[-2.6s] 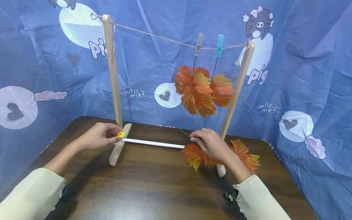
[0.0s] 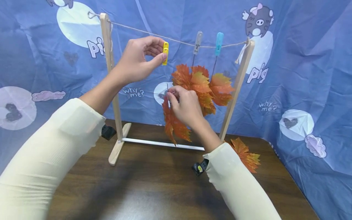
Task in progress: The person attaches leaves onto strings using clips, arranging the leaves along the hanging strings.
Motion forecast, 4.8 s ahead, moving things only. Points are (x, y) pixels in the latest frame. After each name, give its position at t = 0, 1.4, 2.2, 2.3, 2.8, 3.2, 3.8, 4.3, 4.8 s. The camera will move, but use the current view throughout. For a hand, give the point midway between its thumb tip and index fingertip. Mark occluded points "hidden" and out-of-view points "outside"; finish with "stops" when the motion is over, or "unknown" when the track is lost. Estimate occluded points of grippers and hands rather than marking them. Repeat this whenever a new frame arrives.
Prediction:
yellow clothespin: (166, 54) (172, 31) (170, 39) stops
orange maple leaf: (174, 123) (170, 109) (170, 103) (170, 102) (170, 98) (172, 98) (171, 97) (168, 93) (168, 90)
left hand: (165, 55) (171, 33) (170, 41) stops
right hand: (167, 94) (167, 78) (167, 73) (168, 71) (167, 67) (167, 66) (167, 65) stops

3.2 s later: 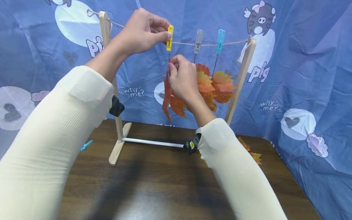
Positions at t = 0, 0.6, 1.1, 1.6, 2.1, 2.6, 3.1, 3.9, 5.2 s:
orange maple leaf: (173, 98) (172, 97) (169, 92) (169, 90) (171, 90) (173, 92) (170, 88) (171, 90) (171, 87)
left hand: (169, 38) (170, 38) (170, 38) (172, 38) (172, 37) (172, 38) (172, 38) (172, 39) (155, 30)
right hand: (167, 65) (168, 64) (167, 65) (168, 62) (169, 62) (170, 63) (171, 60) (170, 63) (193, 67)

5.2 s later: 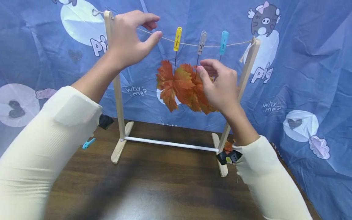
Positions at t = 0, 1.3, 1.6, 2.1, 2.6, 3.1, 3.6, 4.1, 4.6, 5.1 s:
blue clothespin: (89, 144) (89, 144) (89, 144) (89, 144) (89, 141) (91, 140) (91, 141) (93, 141) (94, 139) (103, 134)
orange maple leaf: (228, 147) (228, 147) (228, 147) (228, 147) (245, 152) (247, 152) (251, 152) (252, 152) (248, 156) (224, 176)
left hand: (159, 30) (103, 94) (105, 110) (101, 129) (99, 136) (99, 136) (98, 135) (98, 134) (99, 133) (109, 130)
right hand: (196, 67) (233, 129) (230, 146) (228, 163) (232, 168) (231, 167) (231, 162) (224, 162) (216, 161) (198, 154)

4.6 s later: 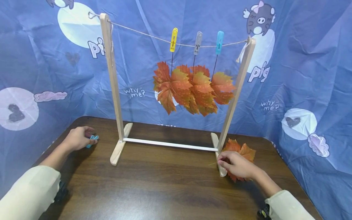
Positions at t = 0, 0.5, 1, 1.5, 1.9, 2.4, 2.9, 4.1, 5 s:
blue clothespin: (92, 140) (101, 136) (115, 130) (131, 112) (139, 89) (147, 51) (147, 25) (149, 32) (150, 35)
orange maple leaf: (239, 154) (217, 176) (191, 169) (180, 155) (172, 149) (157, 130) (152, 117) (151, 103) (152, 94)
left hand: (98, 134) (108, 131) (119, 126) (134, 109) (142, 87) (149, 51) (149, 21) (150, 27) (151, 29)
right hand: (214, 160) (196, 153) (182, 142) (170, 129) (162, 119) (153, 107) (148, 90) (149, 73) (148, 62)

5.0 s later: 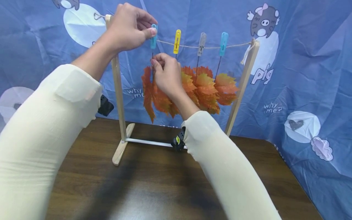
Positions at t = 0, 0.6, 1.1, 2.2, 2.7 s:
orange maple leaf: (156, 95) (154, 92) (151, 88) (155, 90) (156, 86)

